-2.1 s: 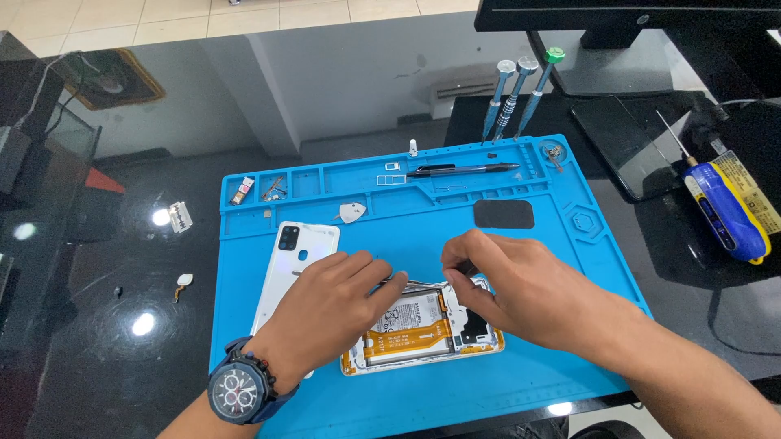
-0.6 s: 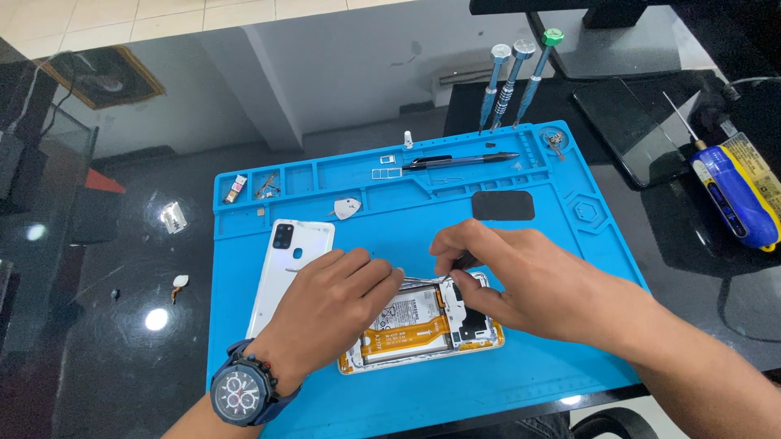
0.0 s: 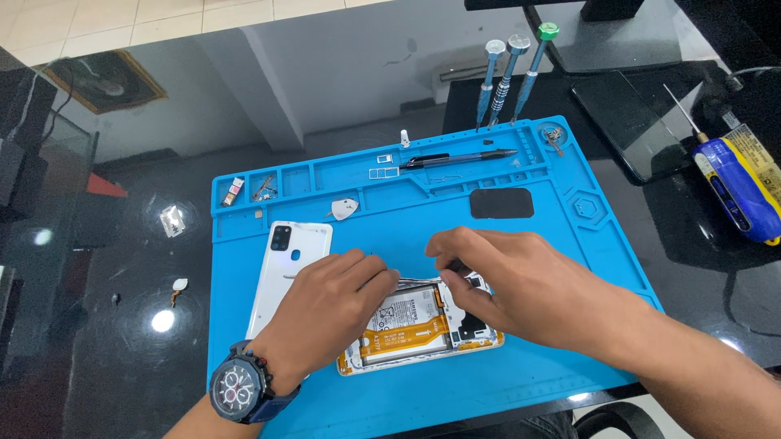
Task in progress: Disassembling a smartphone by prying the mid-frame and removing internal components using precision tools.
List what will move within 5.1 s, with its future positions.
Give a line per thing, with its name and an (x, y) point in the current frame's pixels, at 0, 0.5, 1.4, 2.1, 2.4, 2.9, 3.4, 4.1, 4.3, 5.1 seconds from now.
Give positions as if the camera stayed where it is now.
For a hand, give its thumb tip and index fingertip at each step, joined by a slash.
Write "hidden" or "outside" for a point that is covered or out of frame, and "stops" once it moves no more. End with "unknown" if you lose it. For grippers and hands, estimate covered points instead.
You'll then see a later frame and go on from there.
black screwdriver with pink cap: (455, 265) (454, 266) (464, 265) (457, 265) (457, 264) (459, 269) (455, 275) (463, 264) (462, 264) (473, 253)
left hand: (390, 316)/(398, 280) (399, 305)/(392, 288) (400, 297)/(387, 286) stops
right hand: (446, 287)/(434, 255) (441, 288)/(436, 252) (453, 285)/(450, 259) (445, 302)/(446, 258) (444, 296)/(446, 253) (453, 294)/(442, 268) (454, 297)/(440, 276) (454, 292)/(447, 265) (457, 292)/(444, 267) (456, 277)/(456, 241)

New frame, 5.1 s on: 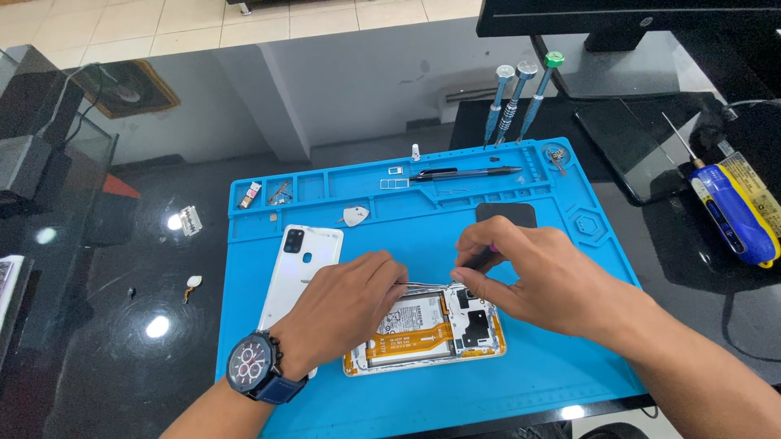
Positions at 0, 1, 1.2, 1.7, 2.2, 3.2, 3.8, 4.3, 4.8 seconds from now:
metal tweezers: (408, 287) (445, 266) (522, 247) (545, 215) (543, 216) (464, 231) (383, 241) (392, 245) (387, 241)
black screwdriver with pink cap: (480, 260) (705, 95) (710, 96) (705, 98) (700, 100) (650, 128) (478, 294) (473, 299) (466, 292)
left hand: (408, 299)/(401, 285) (458, 279)/(452, 266) (533, 255)/(527, 248) (551, 221)/(544, 215) (548, 223)/(541, 219) (473, 239)/(471, 228) (360, 254)/(388, 239) (386, 285)/(393, 251) (370, 274)/(389, 255)
right hand: (462, 282)/(463, 248) (665, 89)/(731, 59) (671, 93)/(730, 68) (668, 96)/(722, 70) (659, 106)/(708, 72) (619, 138)/(651, 96) (466, 316)/(467, 282) (456, 319)/(464, 275) (455, 324)/(463, 266)

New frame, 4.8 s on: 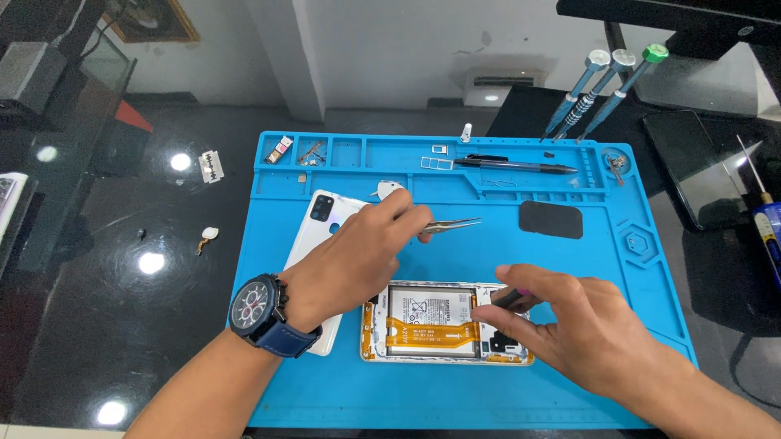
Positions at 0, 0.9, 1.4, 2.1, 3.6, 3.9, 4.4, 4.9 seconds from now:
metal tweezers: (427, 227) (379, 190) (394, 191) (356, 195) (319, 176) (398, 239) (419, 289) (427, 294)
black screwdriver with pink cap: (506, 298) (507, 297) (501, 304) hidden (493, 310) (497, 300) (507, 304) (518, 292)
left hand: (402, 259)/(427, 243) (403, 238)/(379, 232) (406, 244)/(373, 233) (386, 208)/(350, 215) (355, 197)/(310, 201) (410, 235)/(388, 250) (422, 307)/(414, 297) (412, 327)/(416, 300)
right hand: (487, 328)/(509, 269) (490, 329)/(502, 268) (481, 334)/(485, 292) (484, 340)/(485, 295) (493, 339)/(469, 289) (493, 330)/(483, 280) (507, 328)/(494, 292) (511, 311)/(497, 270)

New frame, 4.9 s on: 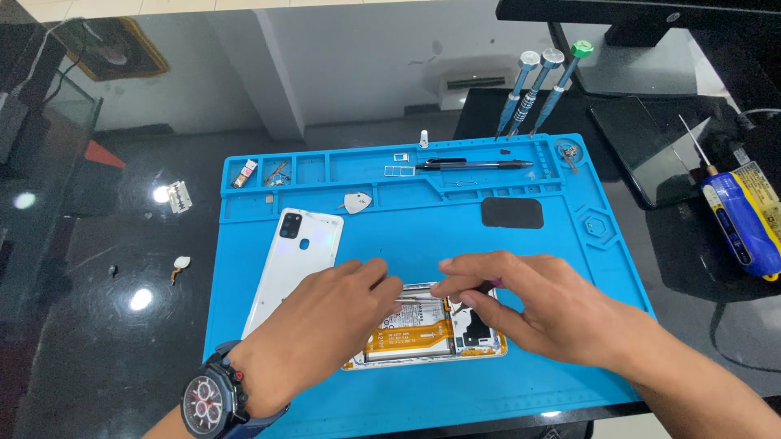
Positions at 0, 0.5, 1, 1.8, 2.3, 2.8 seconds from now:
metal tweezers: (398, 300) (386, 257) (357, 278) stops
black screwdriver with pink cap: (480, 288) (481, 293) (520, 249) (520, 272) stops
white fingerprint sensor with orange flex cable: (181, 265) (181, 265) (181, 265) (181, 265) (198, 282) (228, 267)
left hand: (387, 334)/(387, 307) (394, 283)/(373, 275) (272, 233)/(233, 201) (192, 259)/(200, 253) (202, 283)/(204, 265) (235, 266)/(238, 265)
right hand: (468, 307)/(450, 269) (468, 310)/(450, 253) (510, 271)/(533, 182) unknown

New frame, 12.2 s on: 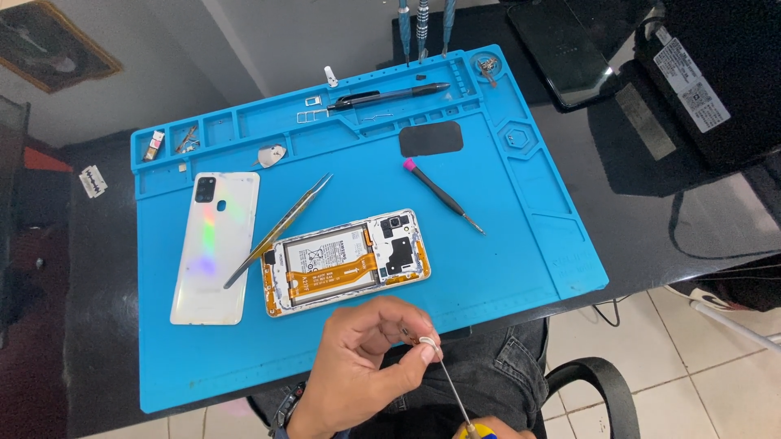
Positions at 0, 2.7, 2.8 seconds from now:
left hand: (432, 349)/(430, 336) (435, 353)/(446, 342) (434, 354)/(447, 343)

